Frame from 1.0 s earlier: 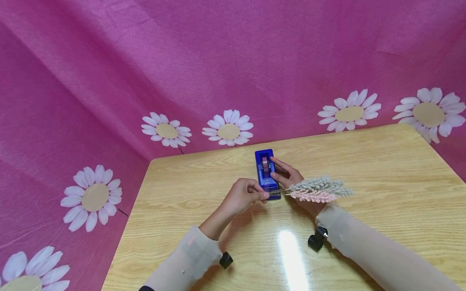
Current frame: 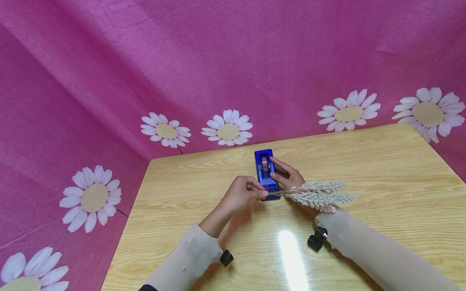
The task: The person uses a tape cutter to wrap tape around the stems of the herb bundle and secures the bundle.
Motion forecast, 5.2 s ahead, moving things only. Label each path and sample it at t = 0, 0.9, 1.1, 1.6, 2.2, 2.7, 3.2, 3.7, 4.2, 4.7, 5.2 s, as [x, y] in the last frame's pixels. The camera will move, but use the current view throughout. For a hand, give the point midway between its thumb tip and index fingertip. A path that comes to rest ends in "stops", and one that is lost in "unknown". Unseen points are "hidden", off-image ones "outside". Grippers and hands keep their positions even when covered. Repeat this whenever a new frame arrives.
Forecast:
bundle of pink and pale green herb sprigs: [294, 193] [290, 182] [290, 184] [287, 180] [290, 186] [283, 179] stops

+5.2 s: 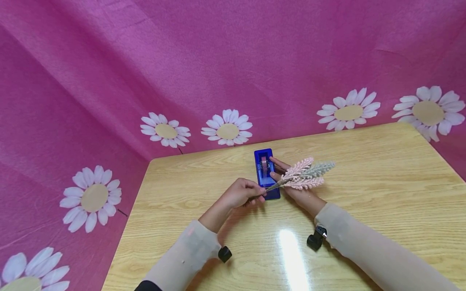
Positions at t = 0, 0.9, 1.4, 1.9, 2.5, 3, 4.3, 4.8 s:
bundle of pink and pale green herb sprigs: [284, 182] [286, 184] [285, 183] [286, 184] [287, 186] [289, 184] [263, 172] [243, 168]
left hand: [267, 190] [269, 192] [269, 193] [269, 193] [269, 194] [269, 190] [257, 184] [244, 181]

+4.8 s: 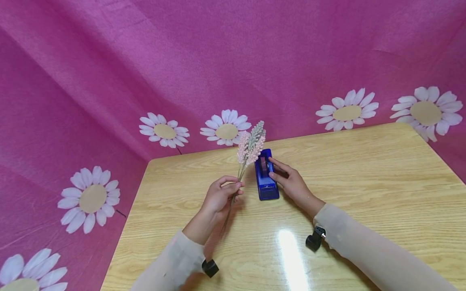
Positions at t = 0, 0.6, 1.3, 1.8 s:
bundle of pink and pale green herb sprigs: [242, 168] [230, 172] [226, 178] [226, 178]
left hand: [243, 181] [233, 182] [228, 185] [228, 184]

